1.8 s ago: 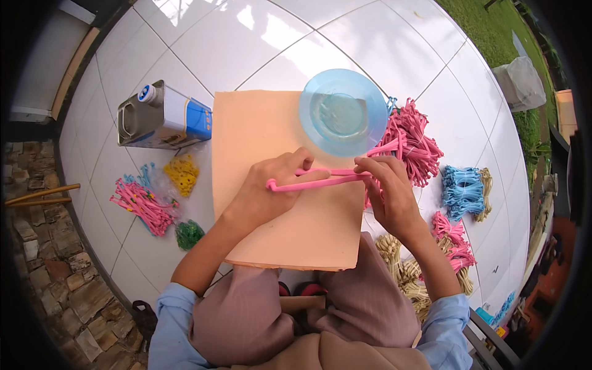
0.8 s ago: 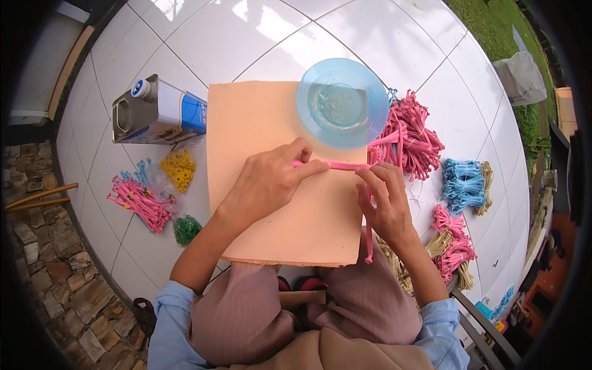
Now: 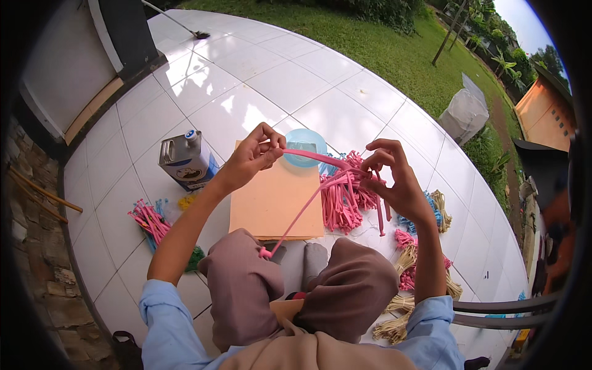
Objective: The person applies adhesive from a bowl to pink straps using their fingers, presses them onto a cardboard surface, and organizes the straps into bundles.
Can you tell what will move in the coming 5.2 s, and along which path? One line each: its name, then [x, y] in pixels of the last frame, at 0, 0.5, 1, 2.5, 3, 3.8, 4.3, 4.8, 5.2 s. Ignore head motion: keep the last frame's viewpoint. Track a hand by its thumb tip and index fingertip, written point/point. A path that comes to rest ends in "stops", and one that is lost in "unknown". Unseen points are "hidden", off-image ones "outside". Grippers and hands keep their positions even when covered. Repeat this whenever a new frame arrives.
pair of pink sandal straps: [340, 166] [266, 188] [318, 205] [322, 194] [319, 189] [320, 190] [320, 190] [317, 188] [315, 189]
left hand: [279, 151]/[274, 145] [272, 165]/[284, 162] [309, 210]/[298, 192] [283, 195]/[280, 192] [278, 193]/[277, 189] [278, 194]/[284, 189] [276, 195]/[295, 192] stops
right hand: [360, 181]/[368, 146] [267, 92]/[275, 69] [374, 201]/[375, 132] [333, 192]/[355, 161] [328, 190]/[346, 157] [325, 188]/[343, 158] [325, 188]/[342, 157] [330, 176]/[318, 154] [304, 174]/[301, 153]

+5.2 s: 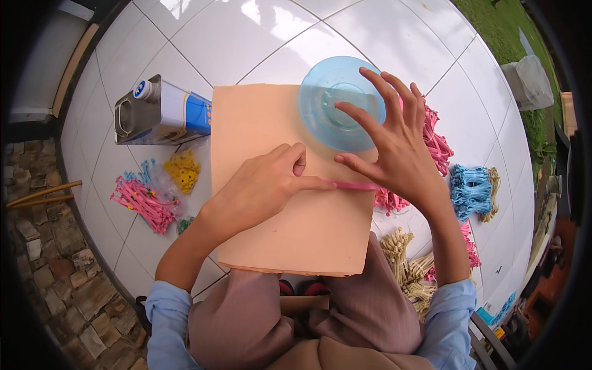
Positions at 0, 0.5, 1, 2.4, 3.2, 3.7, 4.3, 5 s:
pair of pink sandal straps: [363, 187] [362, 187] [369, 186] outside [181, 194] [225, 149] [217, 165] [217, 165]
peach cardboard work board: [294, 178] [294, 178] [294, 178] [294, 178] [294, 178] [294, 178] [294, 178] [302, 156]
left hand: [296, 190]/[330, 186] [298, 189]/[329, 187] [297, 188]/[332, 185] outside/[229, 331] [156, 167]/[164, 166] [225, 166]/[217, 152] [97, 171]/[112, 140] [248, 165]/[237, 141]
right hand: [346, 154]/[344, 112] [334, 145]/[342, 112] [370, 206]/[362, 192] unknown

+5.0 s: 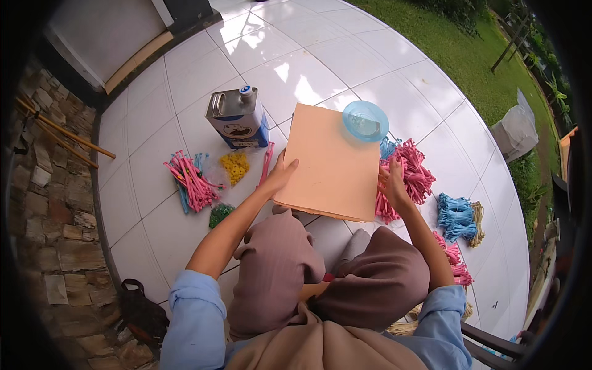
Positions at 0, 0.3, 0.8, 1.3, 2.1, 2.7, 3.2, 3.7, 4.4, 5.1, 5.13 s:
pair of pink sandal straps: hidden hidden hidden [394, 168] [377, 171] [447, 157] [392, 109] [328, 105] [341, 133] [346, 118] [347, 122]
left hand: [298, 160]/[289, 149] [306, 155]/[299, 144] [302, 158]/[292, 146] [401, 139]/[399, 137] [383, 182]/[373, 168] [452, 164]/[447, 154] [372, 91]/[380, 93] [334, 92]/[322, 72] [320, 134]/[329, 107] [345, 125]/[337, 112] [349, 128]/[340, 115]
right hand: [390, 161]/[386, 163] [394, 154]/[394, 154] [386, 148]/[386, 146] [406, 178]/[408, 184] [388, 175]/[391, 163] [444, 174]/[462, 169] [437, 129]/[464, 113] [328, 143]/[360, 109] [369, 149]/[402, 99] [402, 133]/[435, 106] [397, 133]/[432, 105]

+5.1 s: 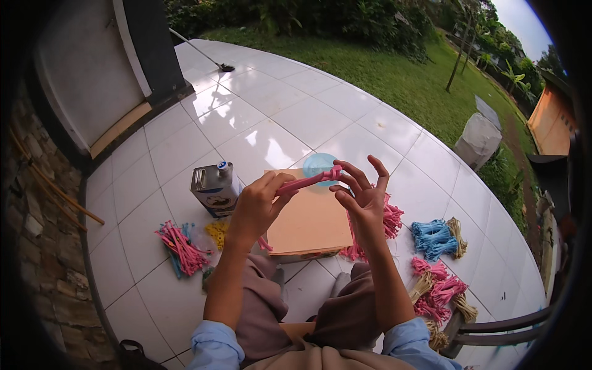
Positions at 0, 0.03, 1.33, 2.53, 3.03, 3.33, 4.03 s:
pair of pink sandal straps: [301, 183] [301, 186] [331, 195] [340, 217] [341, 212] stops
left hand: [298, 190]/[291, 180] [301, 192]/[294, 182] [325, 203]/[331, 225] [321, 215]/[319, 212] [315, 212]/[314, 208] stops
right hand: [339, 187]/[367, 157] [336, 188]/[364, 157] [349, 161]/[358, 137] [352, 209]/[361, 177] [346, 202]/[356, 173] stops

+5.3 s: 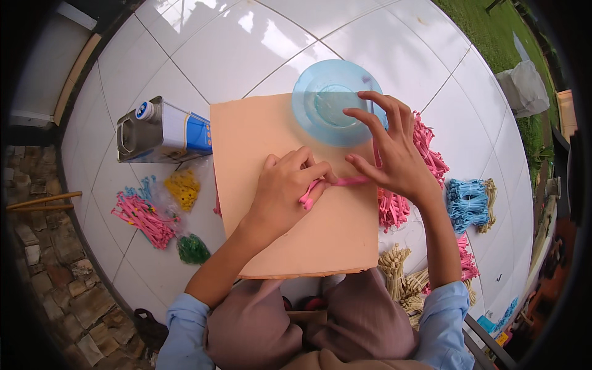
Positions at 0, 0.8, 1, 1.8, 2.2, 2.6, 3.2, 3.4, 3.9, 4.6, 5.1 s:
pair of pink sandal straps: [353, 180] [359, 180] [353, 181] [361, 179] [364, 176] [354, 177] [364, 176] [374, 197] [415, 275] [328, 341] [331, 341]
left hand: [322, 185]/[325, 182] [324, 184]/[327, 180] [321, 183]/[324, 181] [322, 185]/[326, 182] [322, 182]/[325, 180] [326, 181]/[327, 178] [325, 184]/[326, 182] [338, 202]/[334, 196] [243, 265]/outside [279, 305]/[245, 282] [325, 361]/[327, 324]
right hand: [360, 149]/[353, 112] [327, 150]/[332, 109] [361, 166]/[359, 146] [379, 160]/[395, 135] [381, 157]/[398, 131] [376, 190]/[358, 178] [378, 159]/[392, 137] [392, 183]/[413, 160] unknown

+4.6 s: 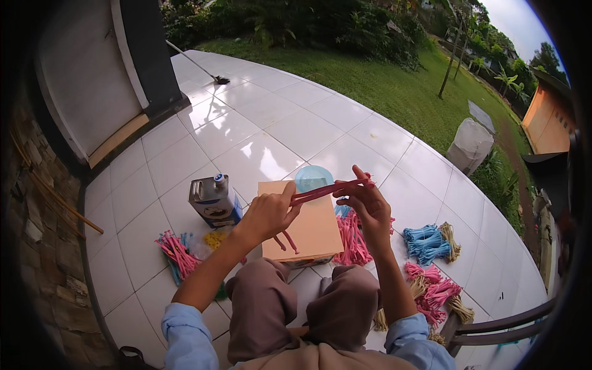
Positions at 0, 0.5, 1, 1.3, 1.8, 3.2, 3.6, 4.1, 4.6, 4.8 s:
pair of pink sandal straps: [310, 195] [313, 213] [336, 205] [329, 205] [339, 200] [327, 207] stops
left hand: [297, 203]/[288, 195] [311, 206]/[312, 218] [327, 222]/[329, 211] [320, 214]/[326, 212] [333, 220]/[331, 197] [304, 218]/[312, 211] stops
right hand: [350, 197]/[356, 170] [355, 193]/[379, 182] [360, 181]/[386, 162] [357, 182]/[374, 161] [340, 201]/[332, 188] [338, 214]/[332, 187] [338, 216]/[336, 189] [335, 222]/[345, 202] [339, 221]/[325, 211] [340, 221]/[325, 210]

